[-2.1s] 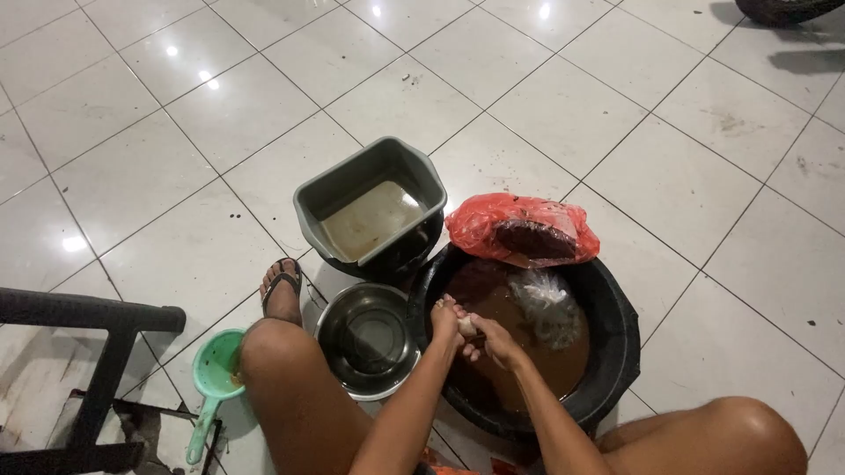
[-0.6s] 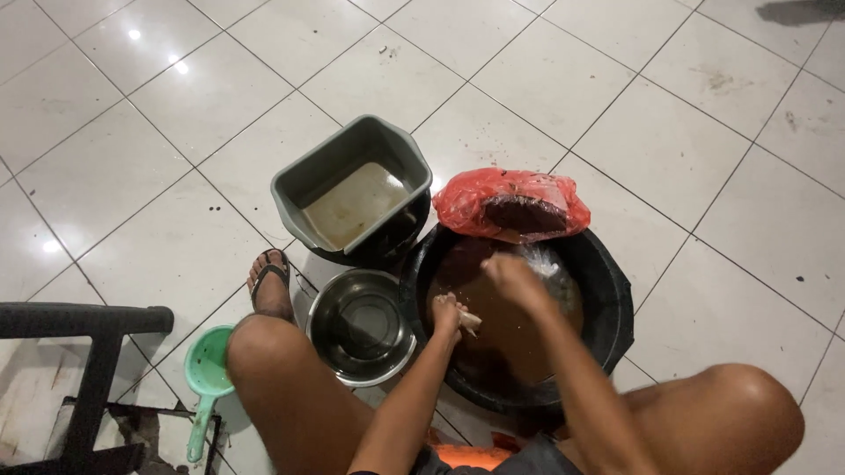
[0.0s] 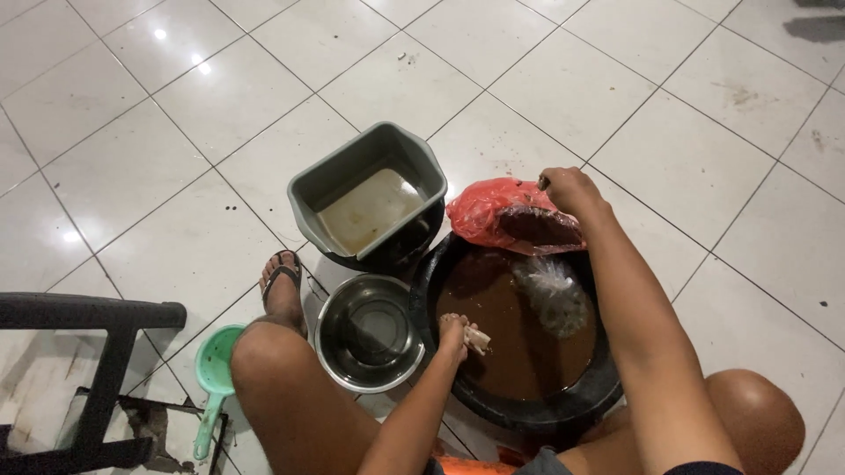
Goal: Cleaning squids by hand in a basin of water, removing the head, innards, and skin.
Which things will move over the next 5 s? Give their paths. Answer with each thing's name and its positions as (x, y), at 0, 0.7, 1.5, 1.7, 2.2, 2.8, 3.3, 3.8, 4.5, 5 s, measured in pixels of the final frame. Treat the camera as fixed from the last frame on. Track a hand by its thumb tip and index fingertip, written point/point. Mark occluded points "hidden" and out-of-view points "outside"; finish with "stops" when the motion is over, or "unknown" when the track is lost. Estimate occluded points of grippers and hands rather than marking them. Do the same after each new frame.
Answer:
small pale squid: (475, 339) (474, 334) (470, 328) (469, 322) (470, 317) (481, 321) (485, 308) (483, 291) (488, 306) (488, 318)
left hand: (464, 319)/(458, 317) (467, 316)/(456, 316) (460, 321)/(451, 317) (457, 314)/(446, 313) (460, 312)/(453, 308) (463, 308)/(461, 307) (469, 291)/(471, 294) (476, 267)/(479, 274) (471, 278)/(476, 280) (475, 293)/(481, 297)
right hand: (550, 191)/(544, 190) (551, 185)/(545, 186) (475, 327)/(476, 326) (475, 334)/(471, 330) (477, 317)/(471, 319) (473, 325)/(471, 325) (478, 317)/(472, 315) (492, 321)/(497, 339) (489, 301)/(492, 301) (497, 310)/(497, 310)

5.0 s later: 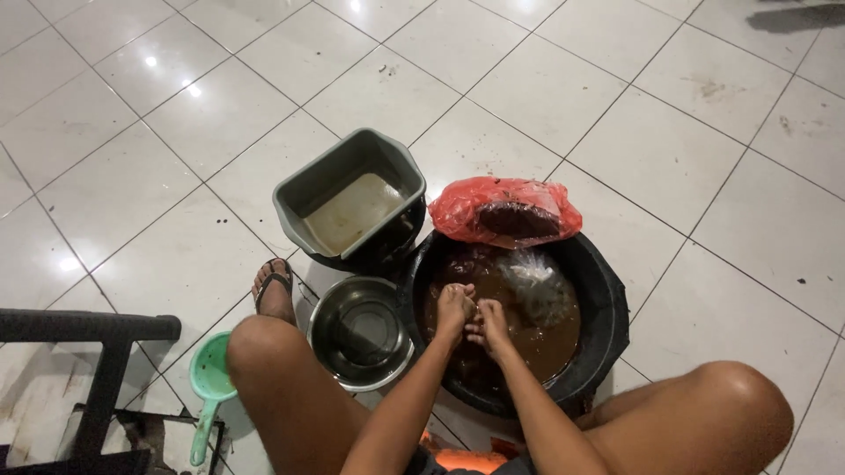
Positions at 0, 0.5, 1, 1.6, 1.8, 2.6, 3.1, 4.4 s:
small pale squid: (471, 309) (472, 306) (474, 265) (478, 256) (474, 254) (469, 243) (476, 248) (463, 239)
left hand: (458, 285)/(464, 289) (461, 291)/(460, 291) (466, 272)/(471, 258) (462, 268)/(468, 234) (460, 267)/(466, 230) (456, 252)/(456, 238) (464, 263)/(460, 250) (458, 249)/(464, 244)
right hand: (479, 300)/(481, 302) (474, 298)/(478, 296) (467, 267)/(473, 258) (494, 246)/(482, 240) (473, 250)/(475, 242) (473, 252)/(474, 229) (500, 233)/(487, 227) (461, 255)/(473, 231)

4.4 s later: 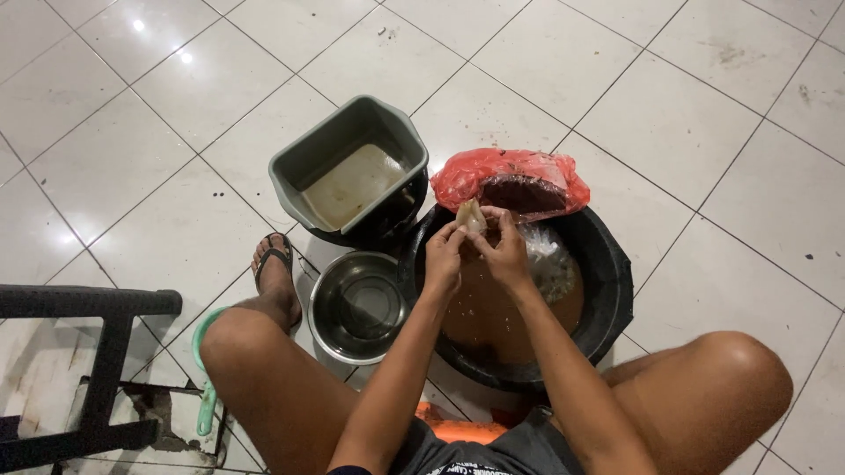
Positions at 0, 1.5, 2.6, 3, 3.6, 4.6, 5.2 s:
small pale squid: (471, 218) (471, 233) (468, 235) (471, 229) (477, 236) (462, 232) (459, 279)
left hand: (465, 227)/(472, 222) (464, 231)/(456, 230) (459, 236)/(463, 234) (461, 233)/(469, 231) (465, 237)/(470, 230) (451, 228)/(456, 223) (454, 265)/(447, 263)
right hand: (469, 234)/(482, 209) (475, 239)/(473, 239) (494, 232)/(492, 225) (472, 243)/(477, 220) (497, 231)/(489, 228) (504, 238)/(510, 242) (488, 289)/(482, 299)

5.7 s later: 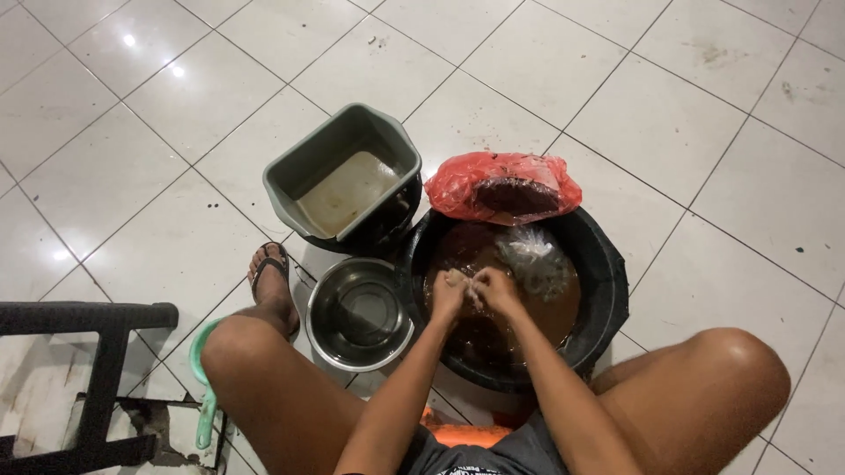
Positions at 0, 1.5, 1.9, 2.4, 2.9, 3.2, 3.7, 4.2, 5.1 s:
small pale squid: (471, 288) (458, 237) (471, 240) (474, 240) (482, 235) (483, 234) (490, 227) (485, 234) (486, 241)
left hand: (470, 282)/(461, 279) (472, 241)/(461, 236) (478, 250)/(467, 242) (480, 245)/(476, 240) (475, 229)/(474, 230) (475, 228)/(476, 232) (480, 231)/(477, 233) (485, 242)/(481, 235) (480, 239)/(480, 235)
right hand: (474, 287)/(474, 282) (482, 235)/(484, 215) (484, 226)/(478, 219) (479, 230)/(469, 229) (492, 212)/(479, 207) (509, 215)/(495, 210) (498, 226)/(495, 202) (488, 227)/(486, 210) (493, 226)/(498, 214)

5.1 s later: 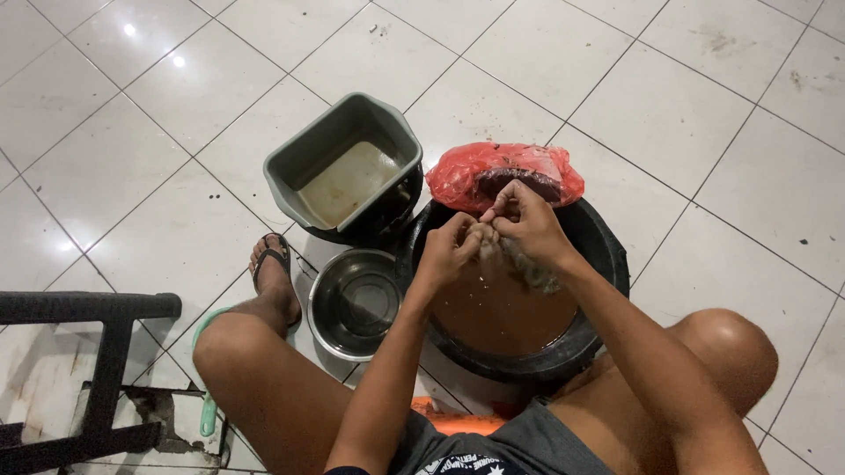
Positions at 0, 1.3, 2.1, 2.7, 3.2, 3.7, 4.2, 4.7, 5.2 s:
small pale squid: (485, 236) (457, 259) (473, 295) (475, 285) (471, 289) (469, 284) (473, 280) (467, 278) (472, 267)
left hand: (479, 234)/(479, 230) (451, 254)/(455, 254) (474, 292)/(478, 291) (470, 284)/(470, 283) (470, 294)/(470, 294) (464, 288)/(465, 288) (466, 282)/(470, 282) (462, 276)/(465, 276) (471, 270)/(475, 268)
right hand: (492, 221)/(497, 209) (497, 286)/(496, 281) (488, 289)/(489, 290) (507, 300)/(504, 295) (475, 291)/(473, 286) (481, 287)/(477, 284) (477, 282)/(477, 277) (478, 278)/(477, 271) (481, 268)/(481, 264)

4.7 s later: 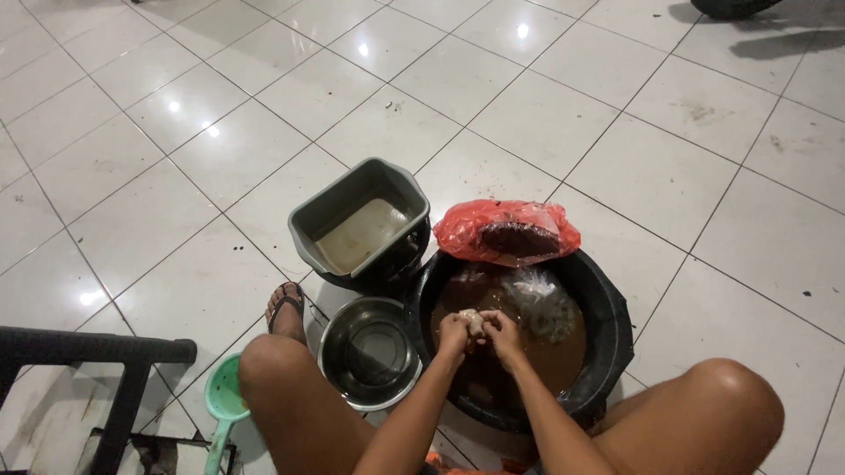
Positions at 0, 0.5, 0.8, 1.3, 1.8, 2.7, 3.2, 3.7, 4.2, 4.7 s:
small pale squid: (473, 322) (477, 311) (480, 311) (487, 301) (487, 251) (484, 251) (471, 242) (464, 239) (458, 246) (459, 336)
left hand: (467, 321)/(470, 321) (476, 313)/(480, 312) (478, 310)/(481, 312) (482, 301)/(484, 306) (472, 248)/(476, 251) (474, 241)/(479, 237) (450, 224)/(457, 224) (444, 221)/(449, 220) (443, 234)/(446, 235) (456, 328)/(461, 333)
right hand: (483, 322)/(482, 316) (485, 312)/(486, 309) (489, 309)/(488, 305) (496, 307)/(494, 301) (517, 251)/(517, 238) (505, 242)/(493, 249) (501, 254)/(498, 266) (481, 267)/(481, 279) (499, 318)/(497, 326) (461, 355)/(455, 324)

